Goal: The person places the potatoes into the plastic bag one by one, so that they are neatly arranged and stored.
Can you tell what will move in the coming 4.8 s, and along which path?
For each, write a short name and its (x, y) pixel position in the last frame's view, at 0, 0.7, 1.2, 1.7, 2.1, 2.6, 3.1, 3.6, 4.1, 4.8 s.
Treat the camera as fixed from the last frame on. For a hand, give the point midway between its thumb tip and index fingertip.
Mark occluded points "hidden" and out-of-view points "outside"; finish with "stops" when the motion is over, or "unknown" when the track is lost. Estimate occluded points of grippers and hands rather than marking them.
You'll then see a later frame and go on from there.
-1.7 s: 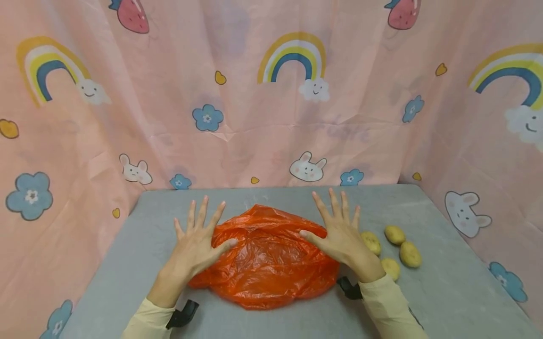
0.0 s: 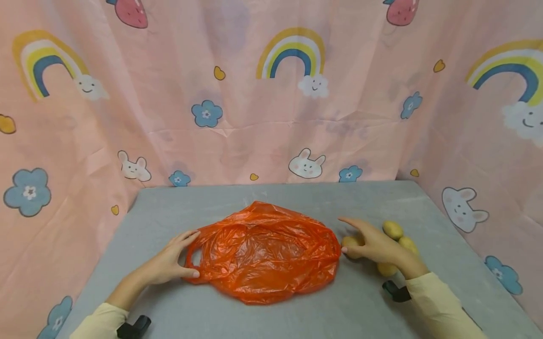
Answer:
round brownish potato: (351, 247) (352, 246) (353, 242) (339, 225) (319, 216) (297, 218) (278, 226) (255, 229) (237, 235) (222, 245)
right hand: (346, 233) (354, 244) (355, 241) (343, 225) (323, 216) (301, 217) (281, 226) (260, 229) (243, 233) (228, 245)

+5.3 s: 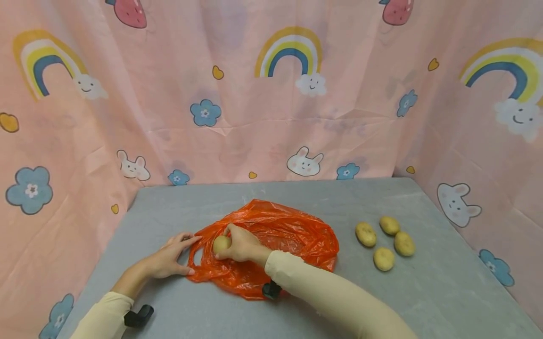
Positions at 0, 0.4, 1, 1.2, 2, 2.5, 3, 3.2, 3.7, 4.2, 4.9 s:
right hand: (229, 246) (230, 241) (249, 231) (259, 228) (292, 222) (314, 222) (333, 218) (339, 217) (354, 215) (362, 220) (369, 230)

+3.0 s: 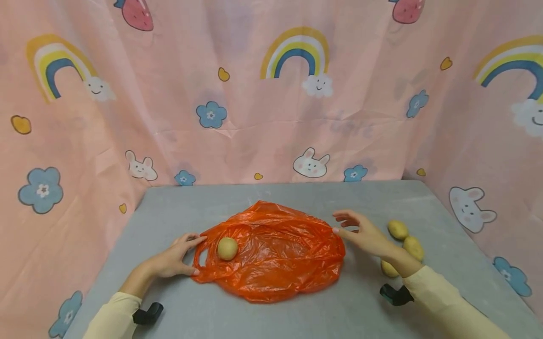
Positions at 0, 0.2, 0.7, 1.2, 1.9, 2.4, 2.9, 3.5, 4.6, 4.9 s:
oval yellow potato: (373, 239) (373, 239) (373, 239) (373, 239) (373, 239) (373, 238) (372, 236) (367, 228) (338, 221) (330, 223)
right hand: (339, 221) (345, 220) (360, 218) (369, 223) (376, 233) (374, 236) (373, 233) (369, 226) (341, 220) (334, 220)

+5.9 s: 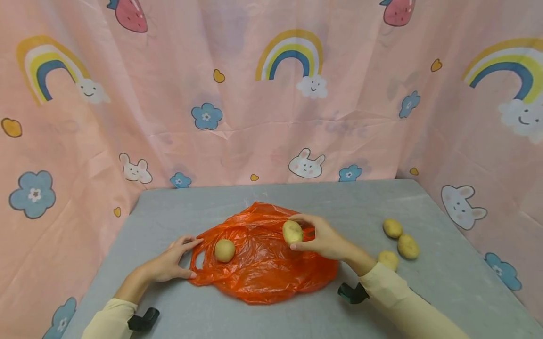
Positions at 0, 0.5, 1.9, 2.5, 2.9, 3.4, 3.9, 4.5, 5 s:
oval yellow potato: (293, 233) (277, 239) (243, 255) (244, 251) stops
right hand: (297, 231) (280, 237) (247, 253) (249, 249) stops

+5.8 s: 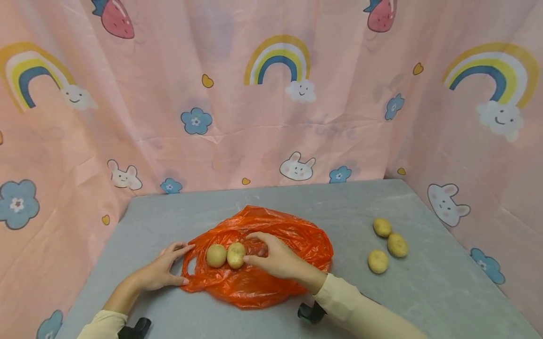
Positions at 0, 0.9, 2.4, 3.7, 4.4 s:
right hand: (253, 246) (283, 242) (334, 235) (371, 239) (385, 245)

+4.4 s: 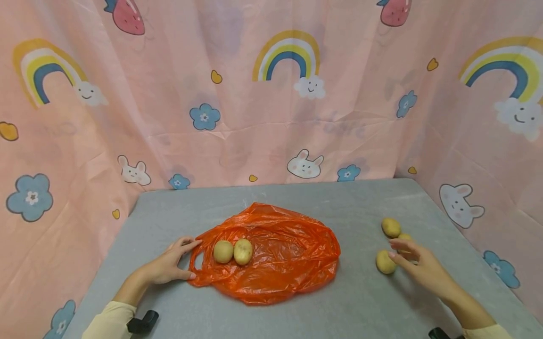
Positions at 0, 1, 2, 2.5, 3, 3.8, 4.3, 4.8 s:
round yellow potato: (386, 262) (386, 261) (386, 260) (385, 260) (385, 260) (385, 255) (376, 249) (360, 243)
right hand: (395, 245) (393, 260) (390, 259) (390, 258) (390, 258) (390, 254) (381, 248) (364, 242)

